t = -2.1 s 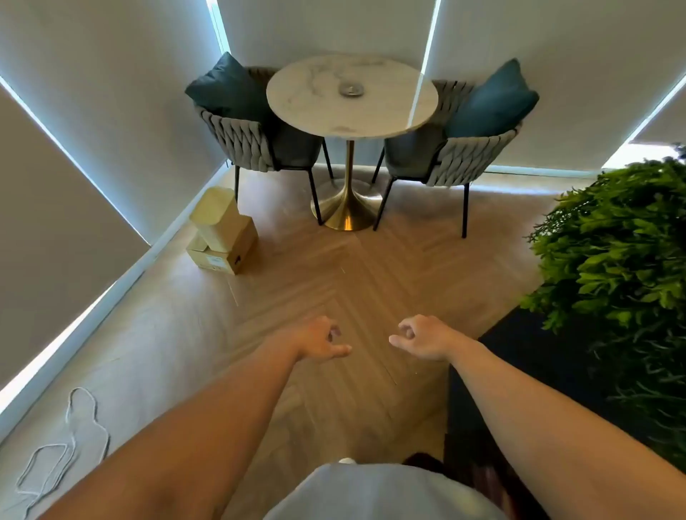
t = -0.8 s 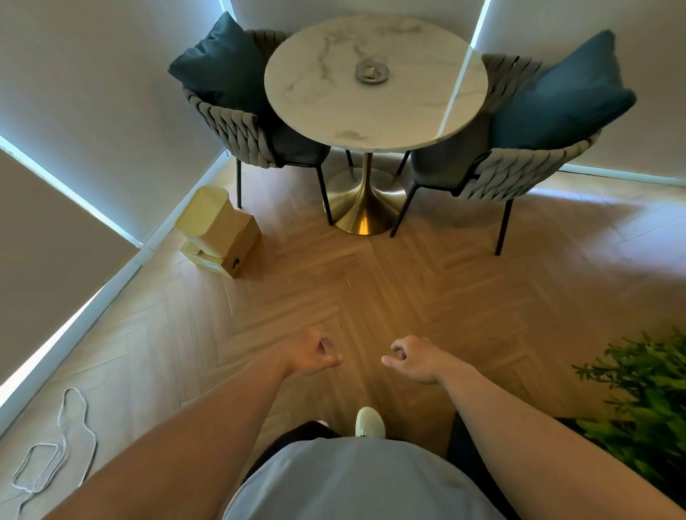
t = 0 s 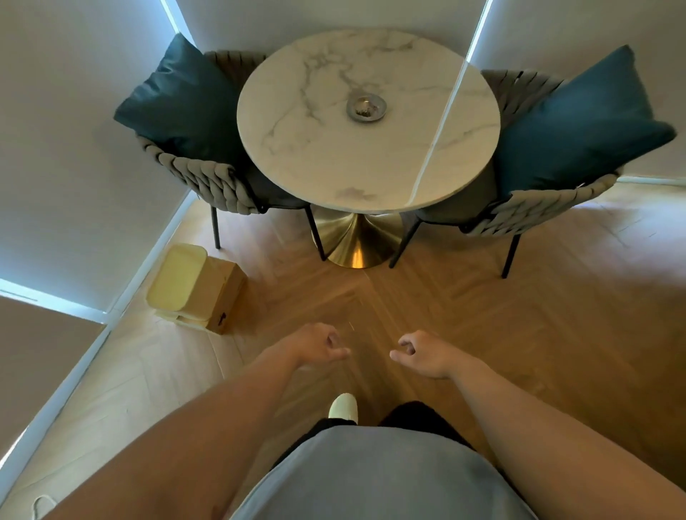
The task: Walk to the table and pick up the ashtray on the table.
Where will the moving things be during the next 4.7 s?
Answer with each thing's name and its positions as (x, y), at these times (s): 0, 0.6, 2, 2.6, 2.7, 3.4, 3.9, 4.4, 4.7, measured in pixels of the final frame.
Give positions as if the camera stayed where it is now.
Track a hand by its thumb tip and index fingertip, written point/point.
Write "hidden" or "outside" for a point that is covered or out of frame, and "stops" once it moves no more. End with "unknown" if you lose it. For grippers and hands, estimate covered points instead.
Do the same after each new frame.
round metal ashtray: (367, 107) (367, 107) (367, 107) (367, 107) (367, 107) (367, 107) (368, 109) (371, 120) (373, 128)
left hand: (350, 351)/(340, 342) (364, 259)/(353, 258) (353, 135)/(344, 140) (353, 114)/(341, 103) (354, 114)/(342, 99) (359, 120)/(355, 98) (363, 117)/(355, 100) (367, 132)/(358, 112) (370, 142)/(358, 118)
right hand: (389, 352)/(399, 339) (398, 258)/(405, 255) (378, 133)/(388, 140) (379, 112)/(387, 109) (379, 113)/(386, 107) (376, 120)/(378, 93) (375, 122)/(381, 99) (380, 129)/(385, 109) (384, 139)/(386, 115)

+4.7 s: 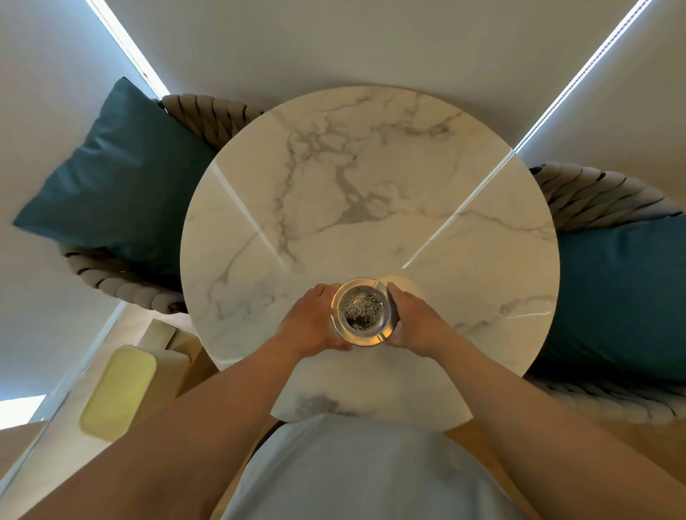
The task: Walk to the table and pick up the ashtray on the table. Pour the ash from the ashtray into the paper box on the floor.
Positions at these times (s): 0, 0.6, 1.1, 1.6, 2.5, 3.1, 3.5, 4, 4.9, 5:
round metal ashtray: (363, 312) (341, 324) (333, 360) (251, 412) outside (1, 470) (41, 433) (83, 408) (123, 383) (124, 383)
left hand: (353, 350)/(345, 290) (330, 363)/(323, 302) (335, 408)/(310, 345) (262, 459)/(218, 407) outside outside (15, 480)/outside (71, 443)/(38, 408) (127, 429)/(66, 418) (128, 428)/(67, 418)
right hand: (376, 342)/(387, 283) (351, 354)/(366, 292) (360, 401)/(347, 335) (286, 439)/(258, 389) (9, 514)/outside outside/(13, 435) (27, 408)/(29, 405) (75, 387)/(76, 387) (122, 368)/(123, 367) (123, 367)/(126, 366)

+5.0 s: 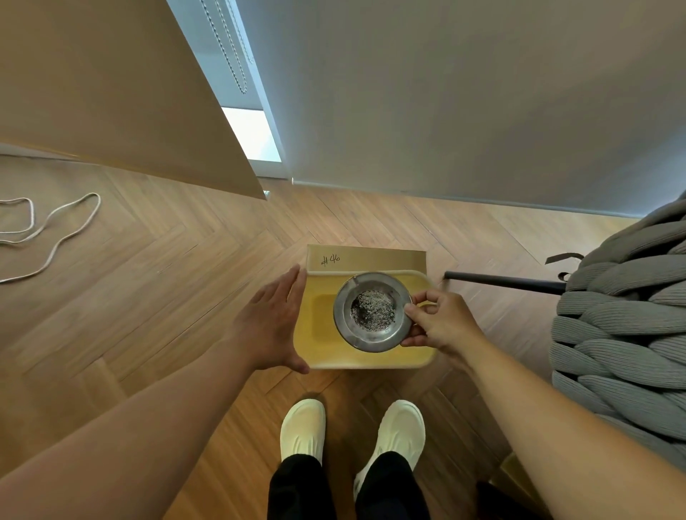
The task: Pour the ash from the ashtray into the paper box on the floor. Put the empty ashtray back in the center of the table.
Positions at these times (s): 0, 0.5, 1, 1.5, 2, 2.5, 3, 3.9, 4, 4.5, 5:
round metal ashtray: (373, 311) (366, 312) (369, 307) (372, 307) (373, 306) (391, 308) (379, 305) (372, 307) (372, 304) (364, 323) (347, 415)
left hand: (316, 372)/(304, 264) (315, 372)/(302, 263) (316, 369)/(303, 263) (316, 368)/(302, 262) (316, 371)/(304, 262) (336, 341)/(322, 259) (355, 351)/(347, 272) (359, 353)/(348, 269) (359, 351)/(345, 266) (354, 383)/(335, 274) outside/(272, 291)
right hand: (405, 308)/(406, 307) (405, 332)/(400, 334) (405, 328)/(400, 329) (409, 329)/(400, 328) (408, 328)/(403, 329) (418, 318)/(417, 318) (413, 314)/(414, 312) (399, 342)/(390, 274) (396, 339)/(393, 274) (389, 367)/(391, 284) outside/(420, 331)

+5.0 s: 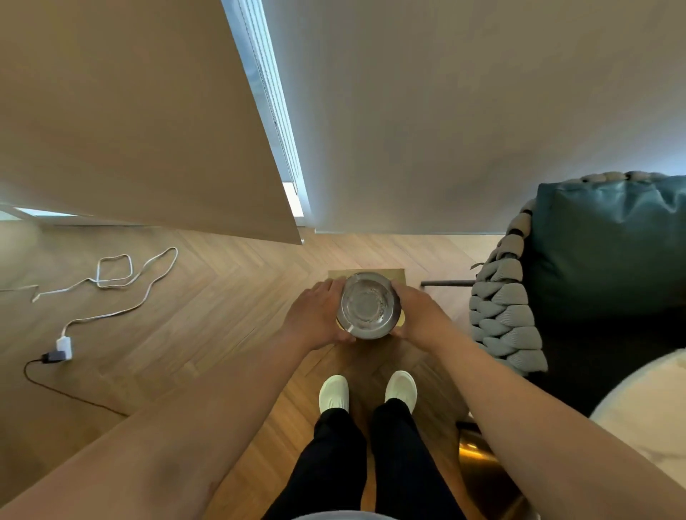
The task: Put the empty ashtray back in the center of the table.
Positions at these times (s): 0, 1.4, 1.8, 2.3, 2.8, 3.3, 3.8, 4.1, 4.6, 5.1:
round metal ashtray: (369, 306) outside outside outside outside outside outside outside stops
left hand: (361, 342)/(348, 281) outside/(579, 509) outside outside outside outside outside outside outside outside
right hand: (382, 330)/(384, 287) outside outside outside outside outside outside outside outside outside

